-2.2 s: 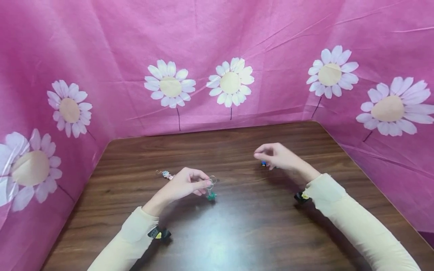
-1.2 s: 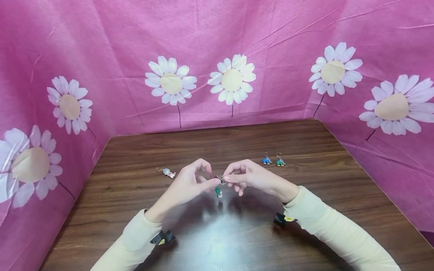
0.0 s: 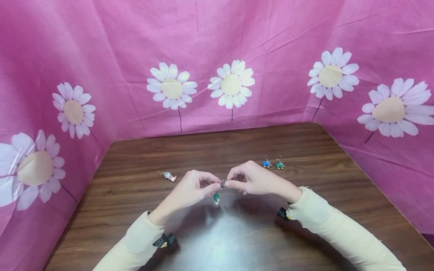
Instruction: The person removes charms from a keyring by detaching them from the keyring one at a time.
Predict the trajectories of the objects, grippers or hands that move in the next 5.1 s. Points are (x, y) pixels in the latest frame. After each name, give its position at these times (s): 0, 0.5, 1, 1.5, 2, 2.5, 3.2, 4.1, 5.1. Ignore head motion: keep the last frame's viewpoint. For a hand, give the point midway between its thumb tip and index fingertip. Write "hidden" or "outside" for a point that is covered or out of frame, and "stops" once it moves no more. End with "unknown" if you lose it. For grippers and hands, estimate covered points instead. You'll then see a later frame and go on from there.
green figure charm with ring: (216, 198) (215, 197) (215, 200) (218, 194) (217, 183) (215, 189) (217, 193) (214, 186) (218, 190)
silver key on keyring: (223, 186) (220, 190) (222, 189) (222, 185) (220, 175) (222, 179) (223, 184) (221, 180) (227, 185)
left hand: (225, 188) (223, 187) (224, 188) (224, 185) (222, 175) (222, 180) (224, 183) (221, 175) (224, 179)
right hand: (231, 189) (229, 185) (228, 190) (227, 184) (225, 175) (227, 175) (228, 182) (226, 181) (231, 183)

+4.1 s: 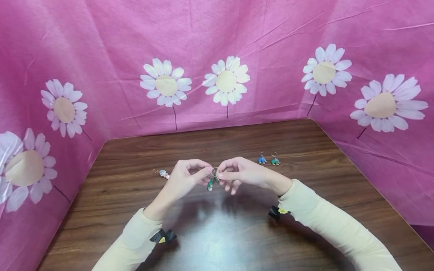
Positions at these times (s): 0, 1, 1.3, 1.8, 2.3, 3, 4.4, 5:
green figure charm with ring: (210, 184) (214, 188) (216, 188) (218, 186) (215, 188) (216, 188) (176, 182) (156, 185)
silver key on keyring: (217, 177) (223, 182) (225, 183) (224, 177) (221, 180) (221, 177) (229, 160) (233, 165)
left hand: (217, 172) (219, 176) (220, 179) (220, 178) (219, 178) (220, 179) (177, 168) (160, 172)
right hand: (222, 178) (227, 180) (225, 179) (224, 173) (223, 176) (223, 173) (234, 155) (237, 158)

